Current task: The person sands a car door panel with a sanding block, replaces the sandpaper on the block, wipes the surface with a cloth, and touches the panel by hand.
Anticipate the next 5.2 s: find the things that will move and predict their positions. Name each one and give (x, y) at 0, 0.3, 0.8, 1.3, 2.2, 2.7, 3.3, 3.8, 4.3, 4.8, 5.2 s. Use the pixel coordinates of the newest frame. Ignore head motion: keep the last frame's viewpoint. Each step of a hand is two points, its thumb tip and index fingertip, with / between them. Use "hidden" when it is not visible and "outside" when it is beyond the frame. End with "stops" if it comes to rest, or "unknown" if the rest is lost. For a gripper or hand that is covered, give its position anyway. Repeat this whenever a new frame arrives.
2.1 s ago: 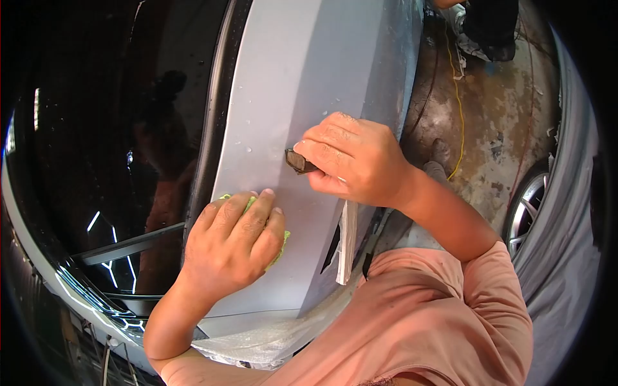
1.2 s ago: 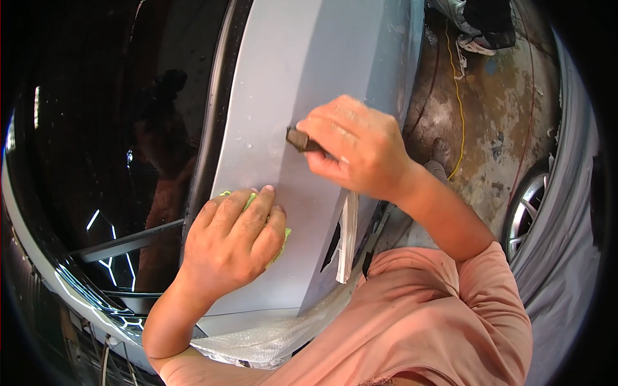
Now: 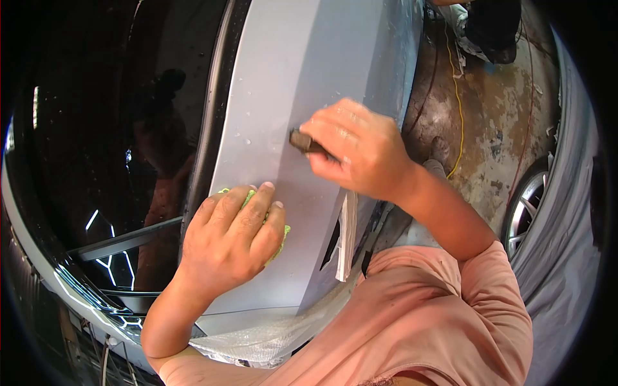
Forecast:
yellow-green cloth: (251, 207) (251, 207) (251, 208) (262, 237) (391, 126) (379, 109) (382, 98) (390, 79) (383, 88) (395, 91) (376, 105)
dark sanding block wrapped in sandpaper: (305, 143) (304, 154) (300, 152) (411, 194) (520, 74) (519, 60) (521, 56) (522, 56) (522, 57) (520, 58) (522, 62)
left hand: (264, 220)/(272, 207) (264, 220)/(271, 206) (263, 222)/(273, 206) (263, 236)/(277, 216) (376, 109)/(287, 173) (358, 99)/(286, 174) (360, 91)/(282, 163) (372, 68)/(288, 140) (363, 78)/(284, 153) (380, 80)/(286, 142) (370, 99)/(282, 158)
right hand: (317, 145)/(311, 128) (317, 151)/(310, 135) (311, 155)/(307, 136) (406, 195)/(408, 181) (521, 80)/(514, 65) (522, 67)/(512, 53) (524, 61)/(515, 49) (525, 62)/(515, 48) (526, 62)/(515, 48) (524, 65)/(514, 51) (526, 69)/(515, 54)

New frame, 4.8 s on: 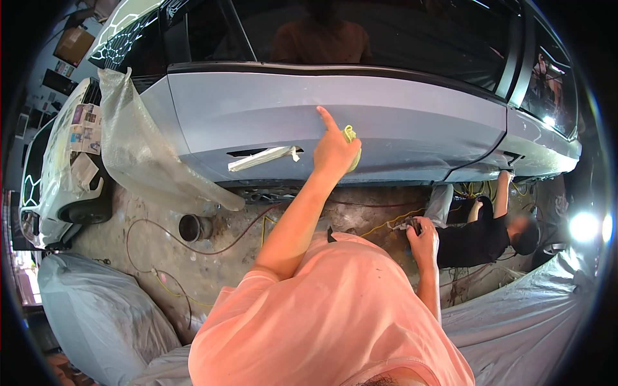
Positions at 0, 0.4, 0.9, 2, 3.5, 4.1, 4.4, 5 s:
yellow-green cloth: (353, 150) (343, 143) (347, 140) (338, 143) (368, 215) stops
dark sanding block wrapped in sandpaper: (413, 225) (412, 227) (411, 227) (409, 227) (398, 212) (393, 208) (387, 210) (389, 201)
left hand: (355, 142)/(313, 108) (345, 140)/(304, 109) (350, 143)/(312, 108) (340, 144)/(301, 109) (383, 201)/(378, 200) (385, 202)/(380, 194) (384, 198)/(378, 195) (379, 195)/(377, 196)
right hand: (410, 228)/(415, 220) (409, 230)/(414, 222) (408, 230)/(413, 222) (406, 229)/(411, 222) (399, 202)/(395, 192) (393, 201)/(395, 194) (392, 202)/(392, 194) (394, 202)/(399, 192)

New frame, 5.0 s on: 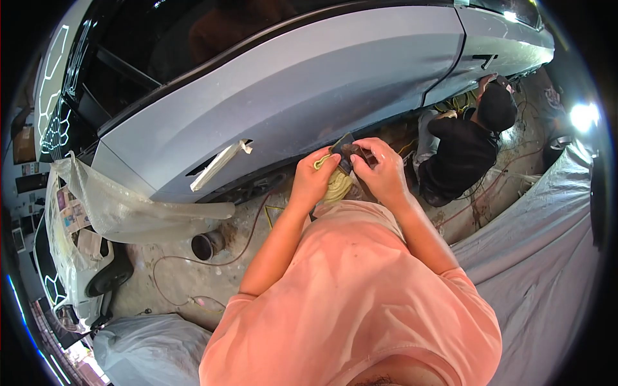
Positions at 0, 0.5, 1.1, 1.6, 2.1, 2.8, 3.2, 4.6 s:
yellow-green cloth: (334, 180) (340, 181) (332, 179) (330, 176) (285, 128) (294, 120) (288, 131) (185, 115)
dark sanding block wrapped in sandpaper: (351, 157) (356, 155) (345, 156) (347, 153) (393, 143) (388, 147) (381, 150) (241, 110)
left hand: (337, 156)/(338, 156) (346, 161)/(346, 158) (336, 159)/(335, 150) (337, 161)/(332, 148) (276, 102)/(228, 109) (287, 92)/(234, 100) (287, 106)/(232, 102) (179, 129)/(188, 127)
right hand: (355, 157)/(357, 144) (358, 153)/(361, 140) (349, 155)/(349, 139) (343, 155)/(343, 149) (386, 144)/(389, 140) (382, 147)/(386, 144) (375, 146)/(379, 137) (238, 111)/(244, 104)

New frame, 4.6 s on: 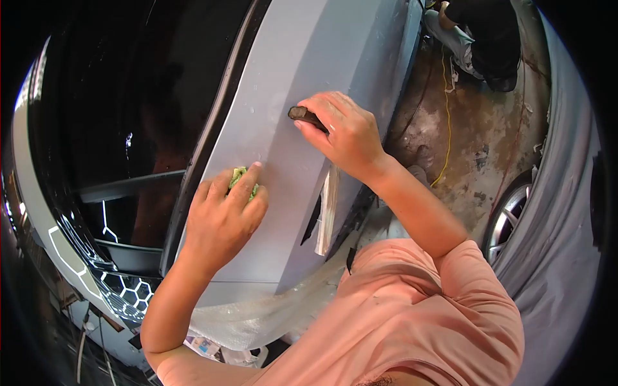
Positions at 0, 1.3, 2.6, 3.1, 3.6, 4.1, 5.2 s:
yellow-green cloth: (241, 181) (226, 169) (225, 258) (227, 255) stops
dark sanding block wrapped in sandpaper: (306, 117) (294, 120) (300, 114) (310, 95) (306, 115) (296, 118) (300, 114)
left hand: (249, 202)/(258, 190) (241, 188)/(248, 176) (229, 260)/(212, 245) (232, 256)/(214, 243) stops
right hand: (303, 122)/(304, 107) (300, 126)/(297, 113) (301, 118)/(300, 104) (306, 105)/(307, 91) (305, 119)/(306, 105) (298, 121)/(299, 109) (301, 120)/(298, 107)

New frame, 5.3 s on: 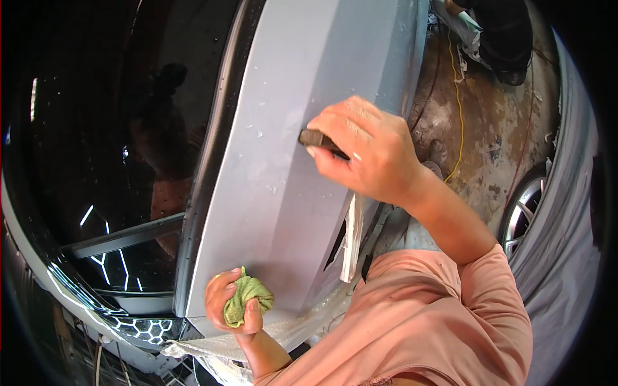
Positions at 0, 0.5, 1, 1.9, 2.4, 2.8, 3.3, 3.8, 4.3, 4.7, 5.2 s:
yellow-green cloth: (247, 298) (246, 298) (247, 299) (248, 300) (260, 283) (335, 89) (506, 27) (456, 27) outside outside outside
dark sanding block wrapped in sandpaper: (320, 141) (327, 121) (329, 128) (374, 144) (461, 210) (527, 95) (529, 50) (491, 15) hidden hidden hidden
left hand: (254, 298)/(228, 285) (254, 299)/(229, 286) (255, 299)/(229, 286) (257, 297)/(231, 286) (270, 264)/(249, 275) (343, 83)/(323, 54) (539, 37)/outside (392, 86)/(316, 144) (308, 91)/(300, 174) (316, 60)/(308, 150) (327, 60)/(316, 145)
right hand: (324, 138)/(320, 123) (328, 123)/(329, 109) (325, 131)/(328, 116) (366, 146)/(373, 133) (454, 216)/(457, 199) (523, 106)/(517, 87) (526, 70)/outside (492, 42)/(437, 3) outside outside outside

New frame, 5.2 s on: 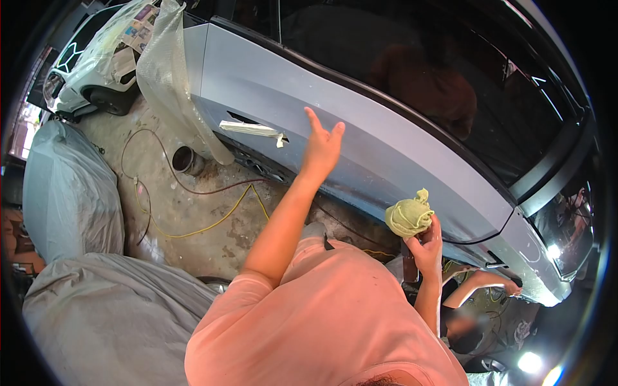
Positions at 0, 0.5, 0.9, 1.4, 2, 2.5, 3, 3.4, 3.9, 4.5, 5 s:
yellow-green cloth: (409, 215) (406, 217) (405, 216) (403, 215) (402, 216) (391, 216) (328, 203) (277, 193) (258, 173) (263, 149) (282, 150)
dark sanding block wrapped in sandpaper: (410, 257) (407, 258) (407, 257) (407, 256) (407, 258) (404, 248) (345, 222) (302, 185) (278, 164) (288, 153) (316, 145)
left hand: (341, 124)/(305, 114) (340, 122)/(302, 110) (329, 128)/(297, 110) (334, 139)/(306, 109) (325, 133)/(296, 106) (364, 162)/(358, 139) (333, 198)/(338, 181) (287, 196)/(289, 186) (269, 176)/(262, 165) (279, 154)/(273, 144) (296, 144)/(292, 138)
right hand: (408, 234)/(422, 207) (405, 235)/(419, 208) (403, 235)/(418, 209) (402, 234)/(416, 207) (401, 235)/(414, 208) (392, 237)/(403, 207) (337, 230)/(340, 194) (295, 184)/(304, 172) (274, 167)/(284, 152) (291, 131)/(295, 127) (315, 130)/(319, 124)

